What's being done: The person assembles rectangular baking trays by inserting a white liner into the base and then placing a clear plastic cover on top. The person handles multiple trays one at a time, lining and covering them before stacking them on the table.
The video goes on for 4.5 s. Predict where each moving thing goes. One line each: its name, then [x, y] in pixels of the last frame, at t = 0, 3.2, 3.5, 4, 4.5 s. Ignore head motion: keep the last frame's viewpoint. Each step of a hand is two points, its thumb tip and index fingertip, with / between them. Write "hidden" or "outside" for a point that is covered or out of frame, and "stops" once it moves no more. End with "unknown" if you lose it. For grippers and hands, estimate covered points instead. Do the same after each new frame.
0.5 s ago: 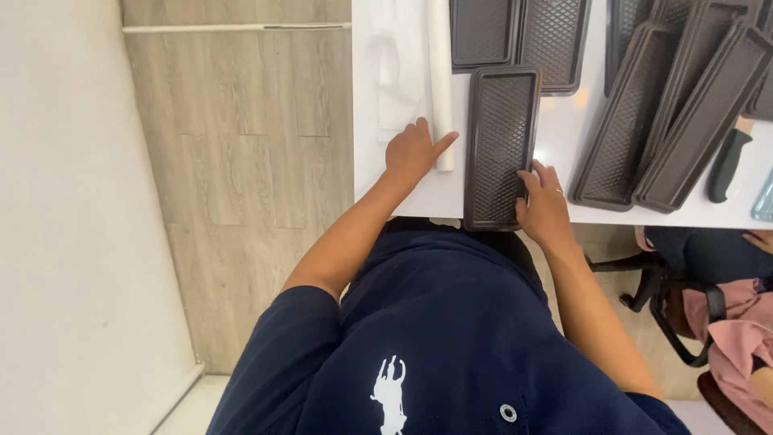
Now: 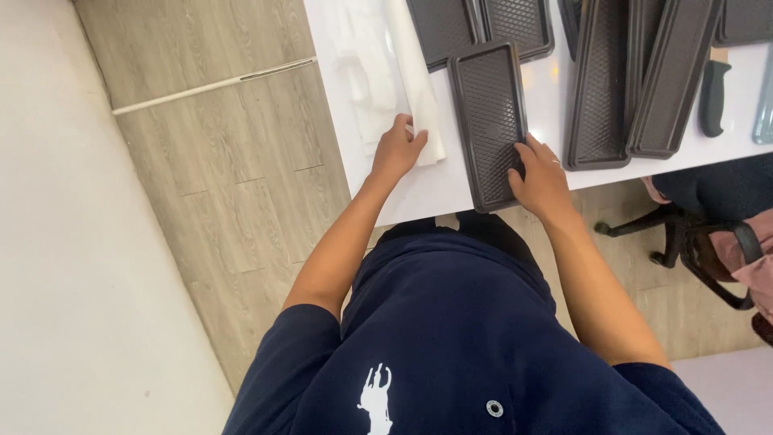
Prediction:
dark rectangular tray: [492, 126] [490, 123] [483, 135] [474, 146] [474, 146]
white paper liner: hidden hidden [539, 127] [489, 151] [477, 171]
white paper liner: hidden hidden [555, 109] [503, 136] [514, 125]
left hand: [426, 134]/[412, 128] [502, 165]/[499, 133] [491, 168]/[492, 136] [477, 165]/[465, 141] [473, 168]/[446, 131]

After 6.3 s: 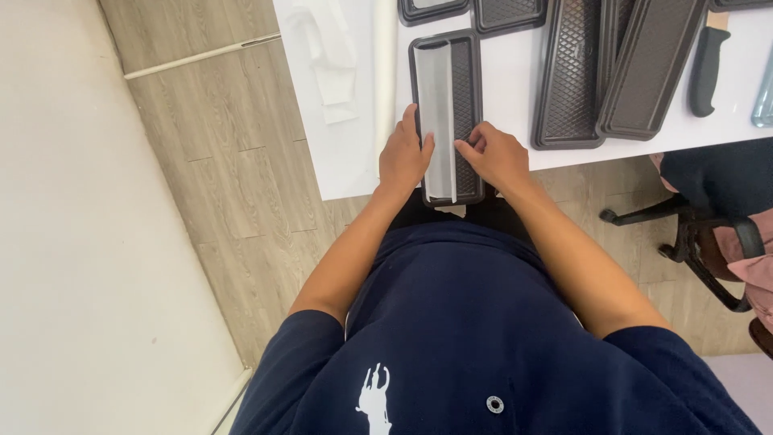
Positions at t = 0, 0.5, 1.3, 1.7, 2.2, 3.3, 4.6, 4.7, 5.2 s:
stack of clear plastic covers: [765, 99] [765, 99] [765, 99] [765, 99] [765, 99] outside [432, 125] [452, 129] [716, 129]
clear plastic cover: hidden hidden hidden hidden hidden hidden [359, 131] [373, 124] [308, 39]
left hand: [429, 132]/[413, 105] [430, 139]/[417, 104] [428, 144]/[427, 113] [427, 139]/[425, 109] [430, 139]/[423, 108] [532, 133]/[536, 124] [350, 142]/[380, 132] [345, 137]/[372, 127] [280, 95]/[312, 108]
right hand: [460, 142]/[474, 144] [469, 137]/[478, 147] [463, 141]/[475, 130] [640, 78]/[643, 59] outside outside [436, 169]/[443, 136] [471, 162]/[459, 136] [729, 118]/[697, 119]

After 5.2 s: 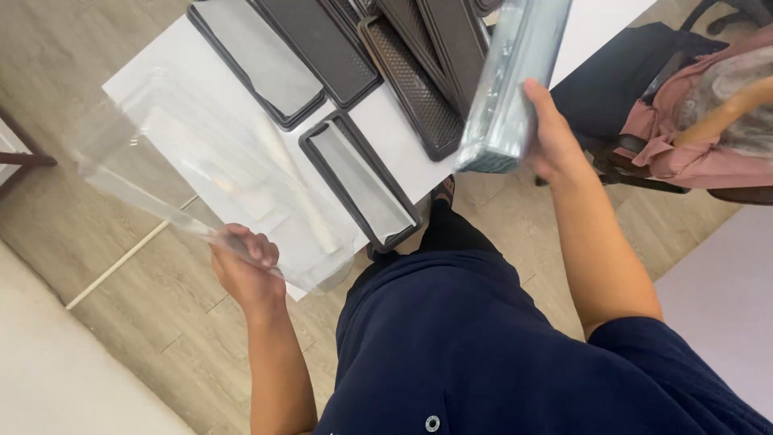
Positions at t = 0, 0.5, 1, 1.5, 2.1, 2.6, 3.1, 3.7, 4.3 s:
stack of clear plastic covers: [513, 82] [589, 0] outside stops
clear plastic cover: [211, 181] [349, 102] [446, 79] [443, 108] [363, 185] [356, 183] [354, 183] [362, 184] [357, 163]
left hand: [209, 234]/[241, 229] [326, 160]/[327, 153] [401, 128]/[406, 122] [401, 161]/[408, 151] [374, 233]/[353, 206] [368, 235]/[345, 210] [371, 238]/[355, 216] [371, 229]/[365, 233] [358, 214]/[341, 192]
right hand: [519, 72]/[511, 83] [586, 11]/outside outside [441, 122]/[439, 67] [371, 204]/[378, 145] [362, 204]/[362, 151] [361, 207]/[362, 152] [387, 193]/[399, 187] [398, 202]/[395, 172]

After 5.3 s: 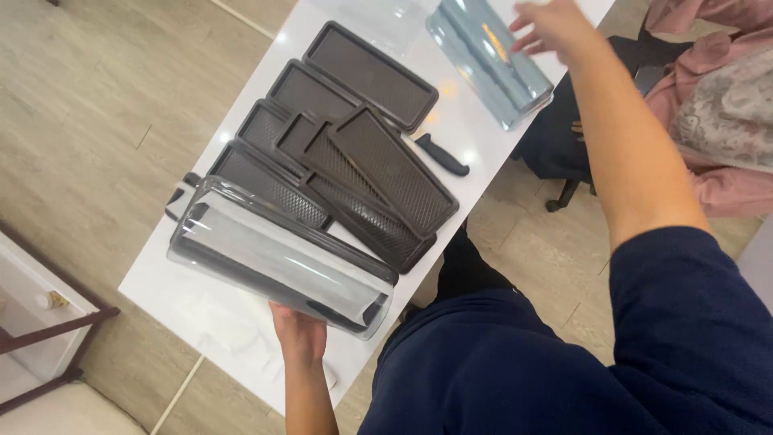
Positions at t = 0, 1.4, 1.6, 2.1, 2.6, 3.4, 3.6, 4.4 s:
dark rectangular tray: [287, 251] outside outside outside hidden hidden hidden hidden
white paper liner: [284, 256] outside outside hidden hidden hidden hidden hidden
stack of clear plastic covers: [489, 58] [489, 58] [489, 58] [489, 58] [504, 73] [310, 318] [305, 328] [525, 184]
clear plastic cover: [280, 257] outside outside outside hidden hidden hidden hidden
left hand: [287, 309]/[287, 267] [403, 160]/[404, 151] [394, 165]/[397, 157] [387, 200]/[388, 191] [369, 247]/[375, 234] [322, 339]/[323, 325] [314, 349]/[311, 333] [273, 317]/[277, 310]
right hand: [511, 20]/outside outside outside outside [492, 94]/[509, 51] [328, 391]/[329, 286] [326, 395]/[331, 287] [526, 186]/[504, 179]

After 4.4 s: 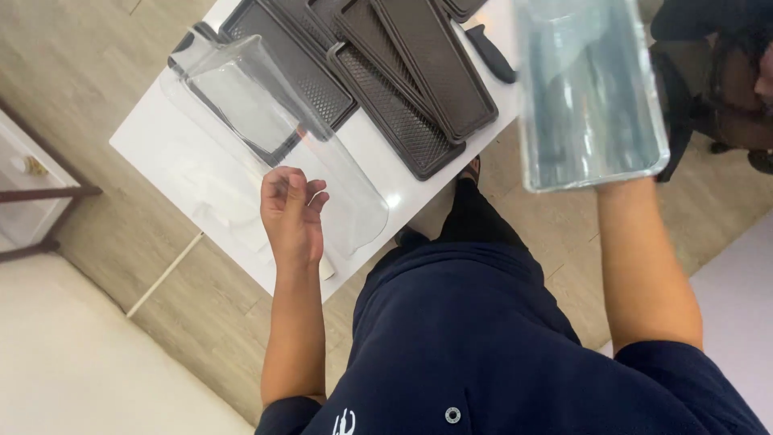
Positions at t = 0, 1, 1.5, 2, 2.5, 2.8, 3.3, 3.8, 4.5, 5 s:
dark rectangular tray: [237, 94] [237, 94] [237, 94] [281, 125] [341, 182] [331, 187] stops
white paper liner: [237, 94] [237, 94] [237, 94] [237, 94] [330, 188] [301, 205] [329, 182] stops
stack of clear plastic covers: [588, 85] [583, 7] outside stops
clear plastic cover: [278, 145] [330, 194] [255, 312] [224, 325] [220, 271] [280, 247] [369, 147] [376, 134] [328, 188] [319, 198]
left hand: [291, 175]/[294, 172] [301, 234]/[320, 224] [246, 342]/[266, 330] [210, 348]/[228, 341] [209, 298]/[231, 297] [249, 263]/[269, 263] [361, 202]/[358, 181] [366, 204]/[352, 180] [326, 243]/[312, 225] [322, 263]/[311, 236]

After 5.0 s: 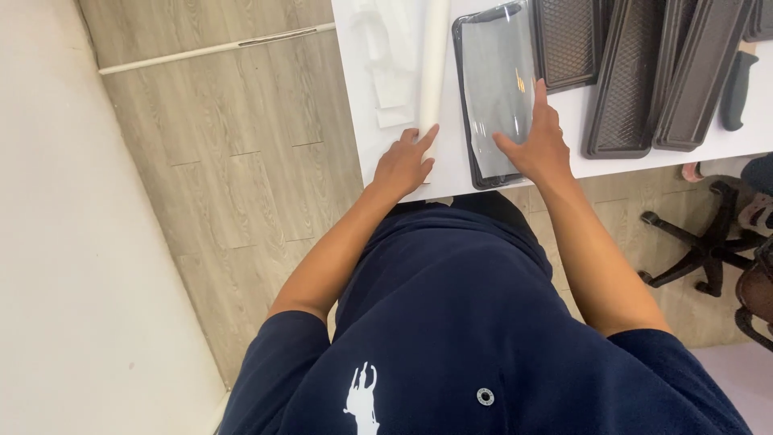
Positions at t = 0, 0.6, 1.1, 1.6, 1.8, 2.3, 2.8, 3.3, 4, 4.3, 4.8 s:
dark rectangular tray: [496, 97] [492, 105] [497, 116] [504, 127] [500, 124] [507, 124] [628, 142] [686, 138] [611, 92] [595, 86] [605, 86]
white paper liner: [496, 97] [492, 105] [497, 116] [504, 127] [500, 124] [501, 125] [624, 147] [675, 142] [610, 99] [592, 89] [607, 93]
clear plastic cover: [502, 94] [493, 106] [499, 123] [507, 130] [503, 127] [517, 128] [671, 153] [730, 148] [643, 101] [620, 95] [645, 101]
left hand: [428, 160]/[434, 127] [426, 161]/[435, 126] [430, 162]/[433, 129] [434, 172]/[449, 164] [432, 149]/[447, 144] [488, 136]/[447, 117] [640, 199]/[607, 127] [641, 165]/[644, 140] [553, 122]/[550, 116] [526, 119]/[524, 121] [549, 148]/[528, 118]
right hand: [496, 135]/[542, 81] [483, 147]/[530, 87] [485, 160]/[542, 96] [560, 168]/[559, 175] [541, 186]/[528, 188] [578, 179]/[571, 187] [710, 224]/[685, 173] [767, 217]/[730, 167] [619, 170]/[671, 102] [628, 160]/[663, 85] [637, 175]/[671, 87]

